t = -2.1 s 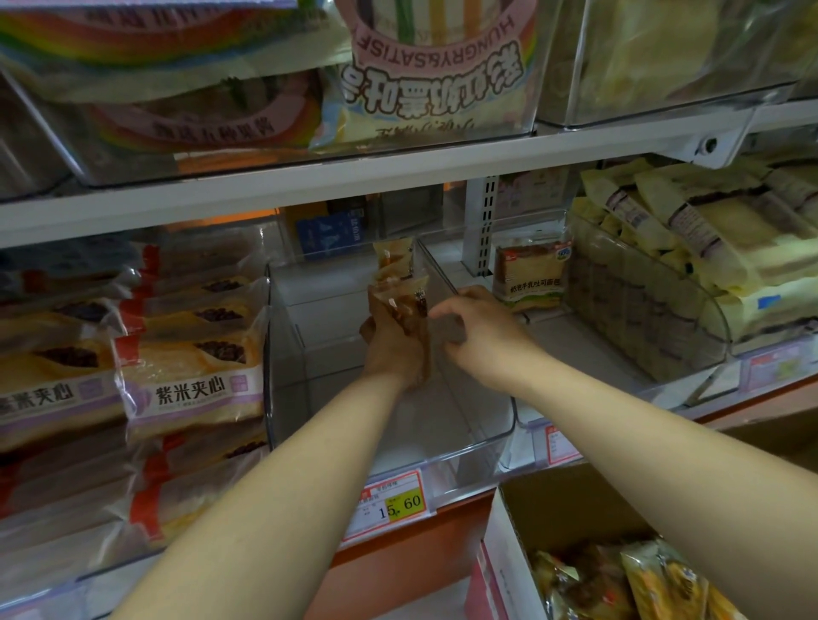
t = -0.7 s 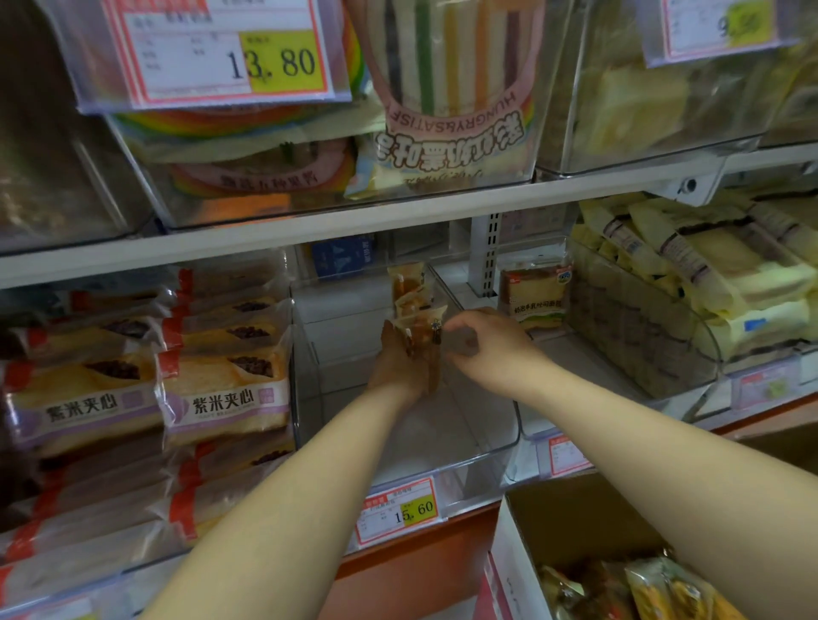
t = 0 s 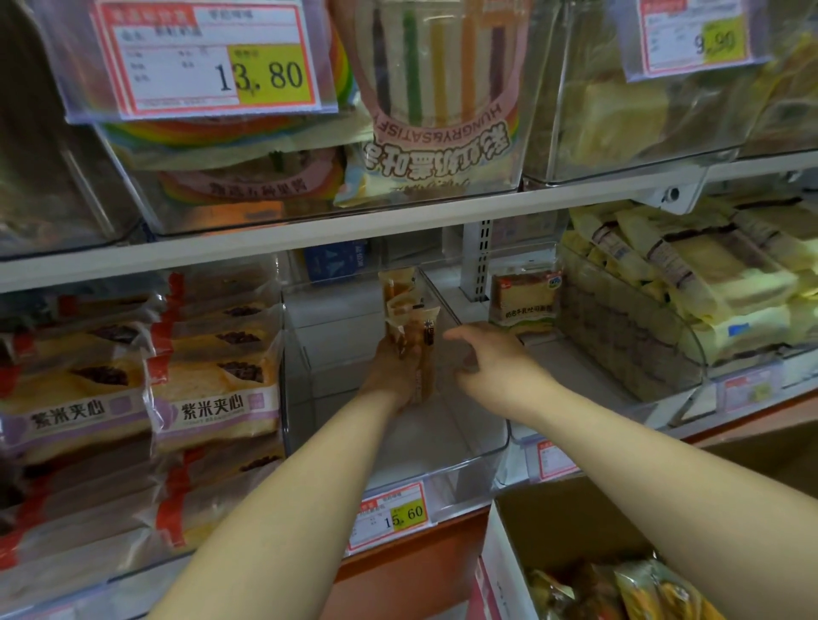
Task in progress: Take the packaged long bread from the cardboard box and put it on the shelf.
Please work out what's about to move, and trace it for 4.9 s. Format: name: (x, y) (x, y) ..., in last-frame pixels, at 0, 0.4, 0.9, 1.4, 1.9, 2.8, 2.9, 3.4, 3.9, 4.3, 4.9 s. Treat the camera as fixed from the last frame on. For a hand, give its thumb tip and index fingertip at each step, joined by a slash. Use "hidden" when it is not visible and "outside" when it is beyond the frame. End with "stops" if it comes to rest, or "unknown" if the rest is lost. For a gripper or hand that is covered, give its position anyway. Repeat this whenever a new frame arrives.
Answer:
left hand: (418, 339)/(408, 334) (421, 346)/(387, 324) (800, 522)/(804, 500) outside outside outside/(767, 619) outside outside outside outside outside
right hand: (453, 366)/(439, 326) (491, 391)/(475, 342) outside outside outside outside outside outside outside outside outside

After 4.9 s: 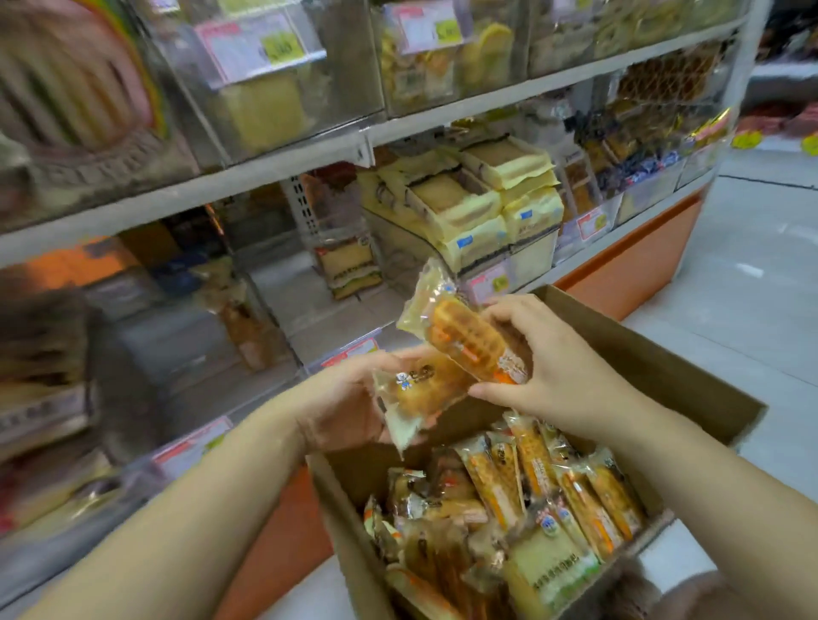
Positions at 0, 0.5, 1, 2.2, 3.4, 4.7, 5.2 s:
long waffle bread in clear wrapper: (467, 332) (283, 297) (224, 306) (274, 366) (255, 341) stops
long bread in clear wrapper: (422, 387) (221, 325) (175, 319) (240, 353) (228, 316) stops
long bread in clear wrapper: hidden hidden hidden hidden (408, 454) (488, 488) (476, 460)
long bread in clear wrapper: hidden hidden hidden hidden (394, 466) (472, 491) (463, 463)
left hand: (424, 378)/(460, 359) (80, 368)/(207, 320) (162, 327)/(161, 310) (221, 317)/(219, 307) (269, 346)/(289, 328) (355, 379)/(371, 374) (357, 384)/(373, 379)
right hand: (461, 391)/(467, 321) (228, 363)/(253, 299) (173, 321)/(210, 301) (243, 338)/(201, 322) (347, 358)/(338, 354) (461, 479)/(460, 428) (453, 448)/(458, 415)

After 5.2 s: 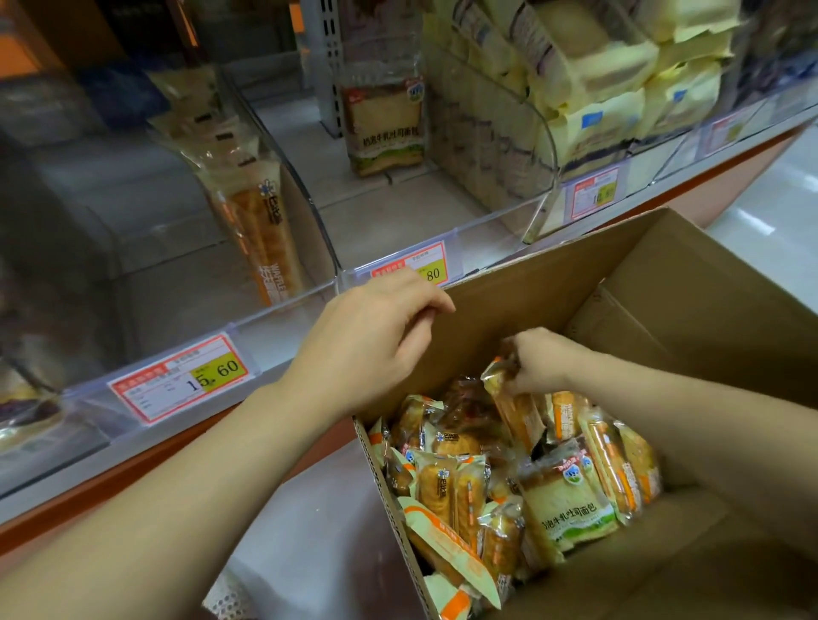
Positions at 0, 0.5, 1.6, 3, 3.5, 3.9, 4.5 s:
long bread in clear wrapper: (524, 409) (584, 408) (216, 180) (218, 269) (255, 263) (265, 262) (267, 263)
long bread in clear wrapper: (507, 409) (506, 414) (24, 167) (70, 156) (120, 149) (147, 146) (151, 160)
left hand: (428, 311)/(447, 306) (534, 389)/(529, 287) (90, 185)/(34, 86) (64, 153)/(43, 126) (115, 150)/(101, 145) (147, 148)/(119, 137) (76, 139)/(47, 70)
right hand: (497, 391)/(502, 351) (506, 361)/(540, 329) (261, 160)/(173, 10) (164, 183)/(123, 114) (239, 240)/(209, 193) (247, 237)/(221, 196) (299, 242)/(276, 206)

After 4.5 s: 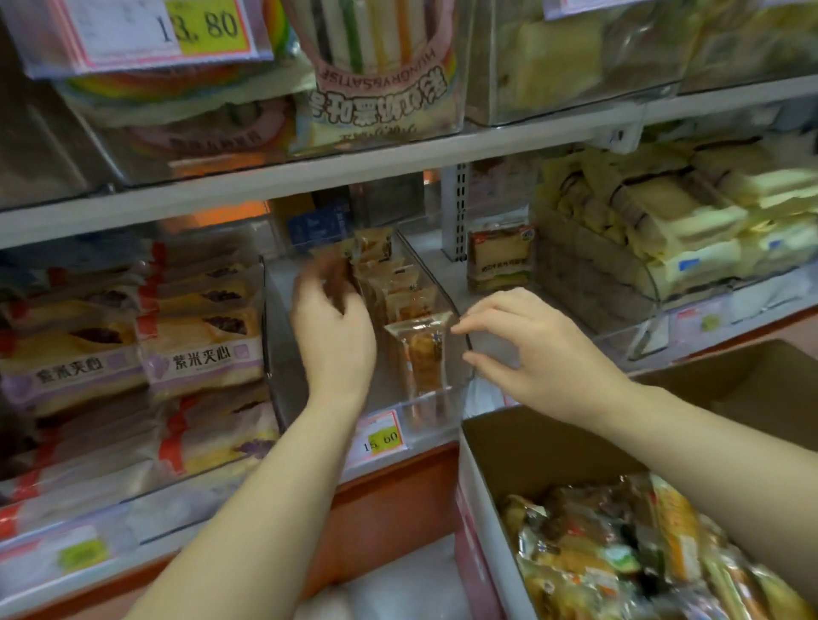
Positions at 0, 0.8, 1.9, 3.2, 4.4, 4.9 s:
long bread in clear wrapper: (677, 527) (685, 527) (679, 437) (670, 441) (298, 337) (271, 329)
long bread in clear wrapper: (735, 582) (735, 582) (735, 582) (787, 570) (356, 390) (318, 352)
left hand: (343, 283)/(341, 250) (568, 403)/(587, 397) (672, 476)/(671, 406) (672, 489)/(652, 414) (342, 357)/(331, 276) (365, 367)/(320, 305)
right hand: (466, 353)/(452, 327) (675, 486)/(671, 461) (715, 472)/(689, 397) (780, 504)/(792, 517) (327, 266)/(328, 257) (281, 274)/(284, 263)

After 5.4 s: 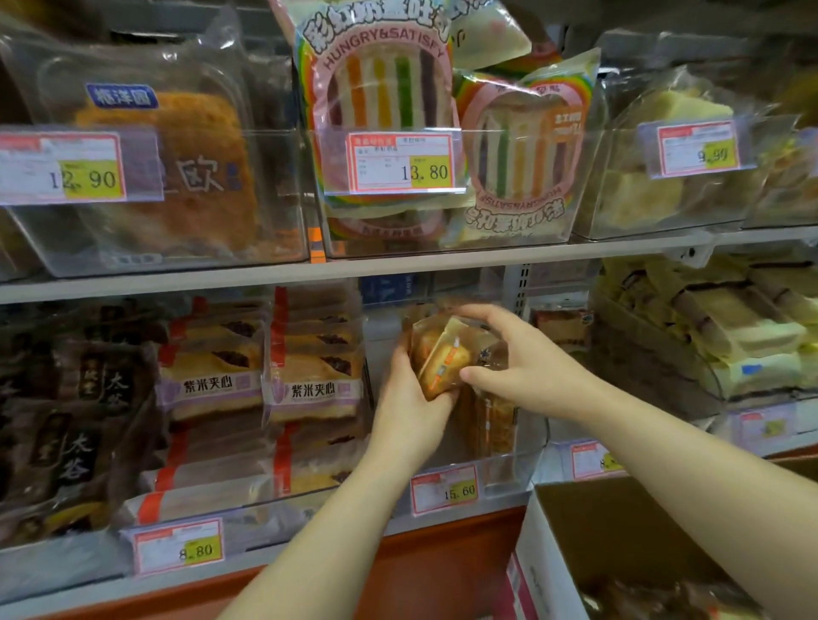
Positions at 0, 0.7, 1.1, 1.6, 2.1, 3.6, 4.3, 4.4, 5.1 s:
long bread in clear wrapper: (427, 343) (426, 337) (417, 334) (421, 327) (421, 327) hidden hidden hidden hidden
long bread in clear wrapper: (450, 358) (428, 350) (422, 352) (420, 358) (431, 356) hidden hidden hidden hidden
left hand: (461, 377)/(414, 324) (448, 357)/(439, 350) (438, 355)/(403, 341) (423, 369)/(409, 356) (439, 368)/(428, 344) outside outside outside outside
right hand: (456, 370)/(450, 304) (491, 404)/(480, 376) (494, 408)/(483, 381) (494, 408)/(483, 382) (495, 408)/(482, 380) outside outside outside outside

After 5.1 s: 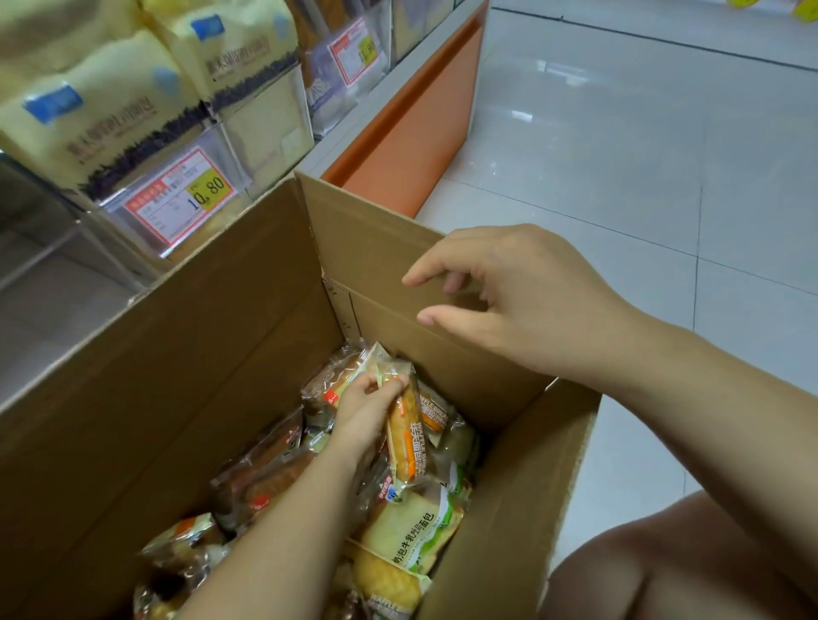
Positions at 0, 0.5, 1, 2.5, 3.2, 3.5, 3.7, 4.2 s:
long bread in clear wrapper: (405, 432) (301, 444) hidden hidden outside outside outside hidden
long bread in clear wrapper: (367, 373) (229, 326) hidden hidden hidden hidden hidden hidden
left hand: (408, 378)/(402, 382) (304, 341)/(295, 349) unknown
right hand: (415, 312)/(399, 283) (302, 390)/(295, 261) unknown

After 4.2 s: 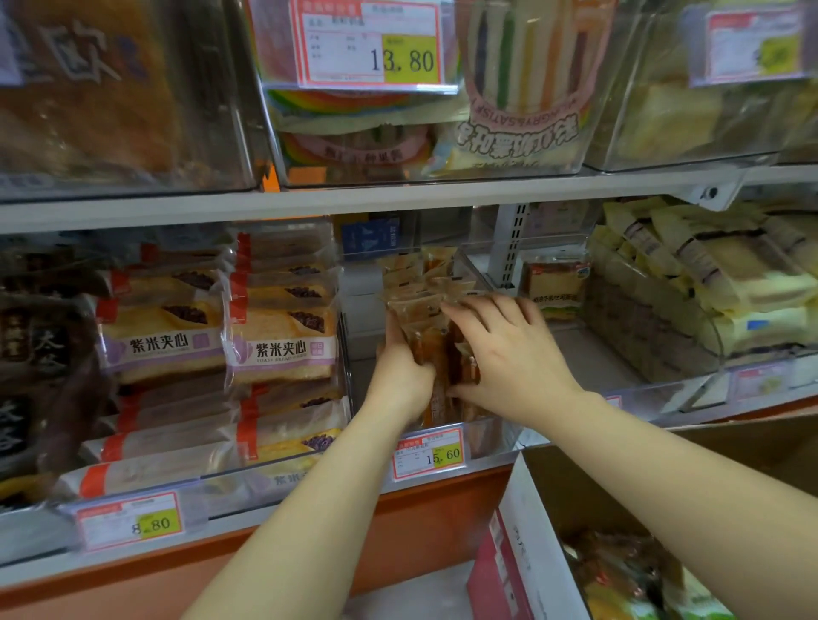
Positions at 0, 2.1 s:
long bread in clear wrapper: (432, 362) (456, 375)
long bread in clear wrapper: (417, 314) (450, 336)
left hand: (442, 352)/(417, 310) (597, 455)/(618, 440)
right hand: (453, 392)/(454, 308) outside

